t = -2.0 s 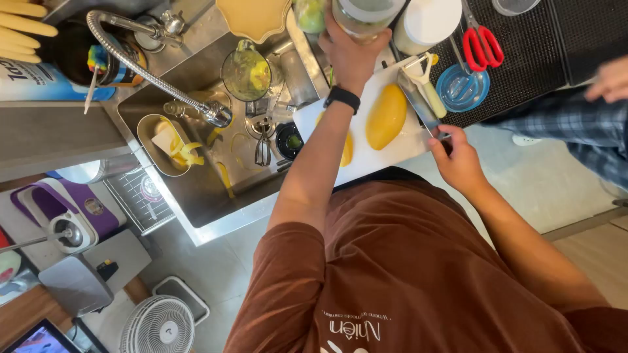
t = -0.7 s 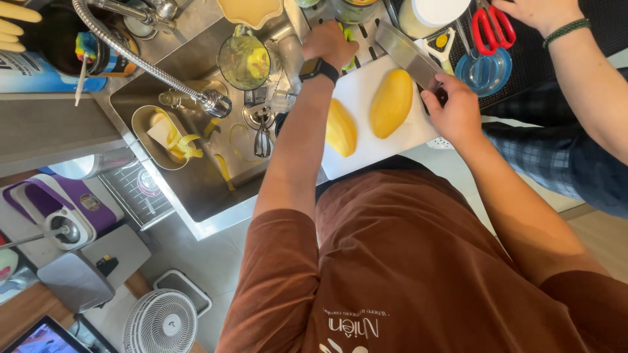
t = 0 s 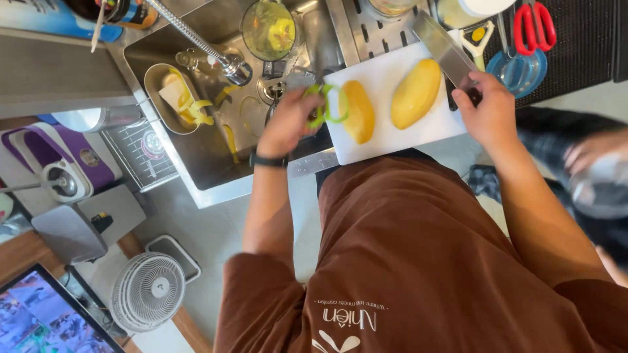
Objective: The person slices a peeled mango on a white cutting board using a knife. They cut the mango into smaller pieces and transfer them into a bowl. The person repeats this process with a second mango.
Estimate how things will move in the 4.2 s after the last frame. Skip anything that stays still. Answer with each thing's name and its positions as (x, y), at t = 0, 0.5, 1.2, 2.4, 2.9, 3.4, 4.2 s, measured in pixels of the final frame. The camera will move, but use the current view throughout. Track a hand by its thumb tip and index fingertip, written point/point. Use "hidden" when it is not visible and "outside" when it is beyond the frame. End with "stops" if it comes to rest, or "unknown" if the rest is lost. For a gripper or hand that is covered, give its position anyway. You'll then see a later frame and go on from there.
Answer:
cleaver knife with wooden handle: (447, 55) (437, 63) (370, 66) (376, 61) stops
green-handled scissors: (322, 104) (260, 129) (259, 118) stops
beige scalloped bowl: hidden hidden outside (329, 91) (338, 85) (372, 91) (457, 103)
red-handled scissors: (534, 25) (534, 25) (534, 25) (541, 3) hidden hidden hidden
left hand: (320, 101)/(323, 101) (256, 130)/(254, 135) outside (323, 116)/(313, 103) (335, 109)/(317, 98) (362, 116)/(351, 100) (434, 107)/(419, 111)
right hand: (458, 92)/(471, 75) (458, 105)/(465, 81) (375, 115)/(383, 88) (543, 18)/outside unknown

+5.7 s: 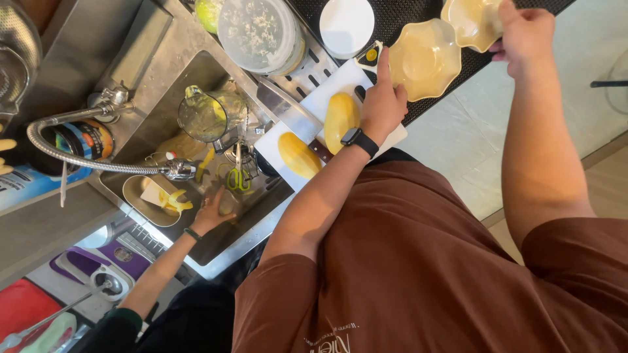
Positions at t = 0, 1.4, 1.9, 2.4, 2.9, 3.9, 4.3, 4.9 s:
cleaver knife with wooden handle: (294, 118) (294, 118) (291, 119) (291, 122) (291, 122) (337, 147) (326, 152) (330, 155)
smaller peeled mango: (298, 155) (284, 170) (282, 172) (288, 163) (285, 159) (300, 165) stops
larger peeled mango: (341, 121) (324, 119) (345, 125) stops
left hand: (398, 87)/(383, 52) (311, 184)/(278, 145) (309, 185)/(276, 144) (312, 184)/(278, 142) (310, 183)/(278, 142) (332, 175)/(298, 141) (322, 173)/(296, 144) (324, 172)/(298, 144)
right hand: (501, 2)/(504, 18) (326, 140)/(334, 96) (320, 159)/(319, 146) unknown

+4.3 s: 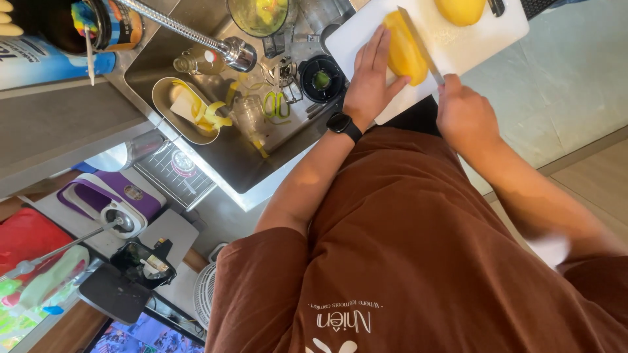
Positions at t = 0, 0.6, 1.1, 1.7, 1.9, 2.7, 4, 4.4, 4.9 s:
cleaver knife with wooden handle: (422, 47) (423, 53) (415, 39) (417, 46) (418, 41) (405, 52) (457, 52) (448, 68) (430, 56)
left hand: (408, 76)/(388, 31) (410, 76)/(389, 31) (408, 77)/(388, 32) (411, 77)/(388, 33) (410, 77)/(388, 33) (396, 67)/(388, 43) (386, 53)/(426, 39) (390, 74)/(410, 39) (403, 83)/(397, 43)
right hand: (443, 92)/(450, 90) (440, 98)/(448, 98) (439, 91)/(435, 83) (429, 91)/(431, 71) (433, 83)/(438, 59) (435, 112)/(430, 105) (471, 100)/(478, 98) (466, 117)/(472, 112) (446, 106)/(452, 92)

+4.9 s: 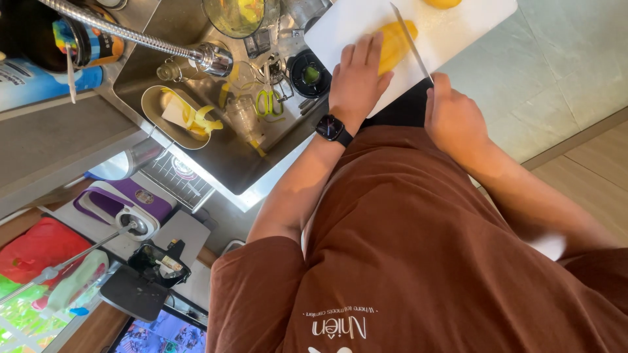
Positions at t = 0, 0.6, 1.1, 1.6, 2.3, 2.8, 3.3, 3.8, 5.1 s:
cleaver knife with wooden handle: (412, 44) (404, 39) (404, 45) (393, 44) (389, 54) (383, 51) (391, 44) (394, 43) (392, 51)
left hand: (389, 74)/(377, 33) (388, 73)/(378, 37) (380, 77)/(373, 44) (381, 75)/(373, 43) (375, 75)/(367, 48) (376, 75)/(368, 50) (372, 76)/(360, 52) (371, 72)/(360, 41) (372, 73)/(357, 36)
right hand: (431, 96)/(437, 80) (419, 79)/(427, 83) (420, 94)/(425, 84) (409, 83)/(413, 81) (406, 95)/(410, 87) (412, 106)/(407, 98) (405, 79)/(410, 74) (409, 81)/(415, 74) (409, 92)/(414, 84)

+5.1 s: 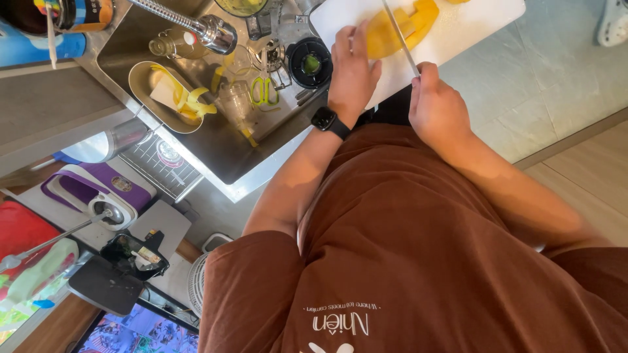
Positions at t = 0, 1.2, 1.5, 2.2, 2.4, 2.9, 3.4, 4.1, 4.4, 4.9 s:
cleaver knife with wooden handle: (401, 39) (389, 35) (387, 31) (374, 39) (374, 38) (373, 32) (382, 33) outside outside outside
left hand: (376, 63)/(365, 21) (373, 59)/(372, 33) (372, 60)/(372, 34) (366, 59)/(366, 44) (367, 57)/(366, 43) (368, 56)/(365, 43) (357, 60)/(355, 40) outside outside outside
right hand: (415, 83)/(421, 76) (419, 91)/(418, 85) (416, 86)/(412, 69) (405, 94)/(404, 85) (407, 97)/(404, 87) (395, 75)/(404, 75) (418, 70)/(425, 58) outside outside outside

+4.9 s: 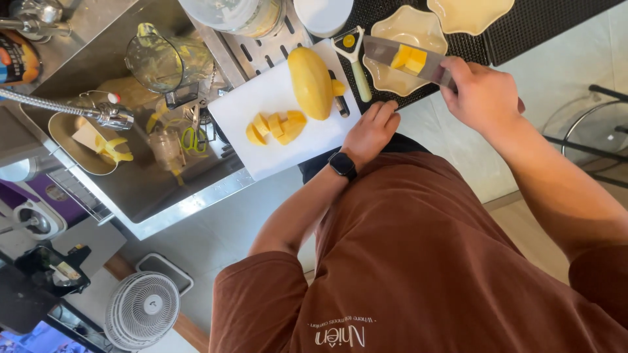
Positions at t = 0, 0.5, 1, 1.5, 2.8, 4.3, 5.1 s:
cleaver knife with wooden handle: (407, 59) (415, 65) (424, 77) (446, 71) (367, 153) (312, 163) (306, 140)
bunch of mango cubes: (409, 59) (414, 61) (415, 45) (411, 48) (411, 48) hidden hidden
left hand: (387, 117)/(392, 117) (420, 95)/(410, 80) (436, 100)/(426, 62) (331, 88)/(340, 87) (297, 141)/(292, 114) (295, 147)/(293, 137) (293, 145)/(291, 141)
right hand: (449, 87)/(447, 63) (453, 92)/(455, 78) (445, 100)/(454, 85) (474, 104)/(477, 93) (389, 170)/(392, 188) (320, 195)/(324, 177) (318, 178)/(323, 163)

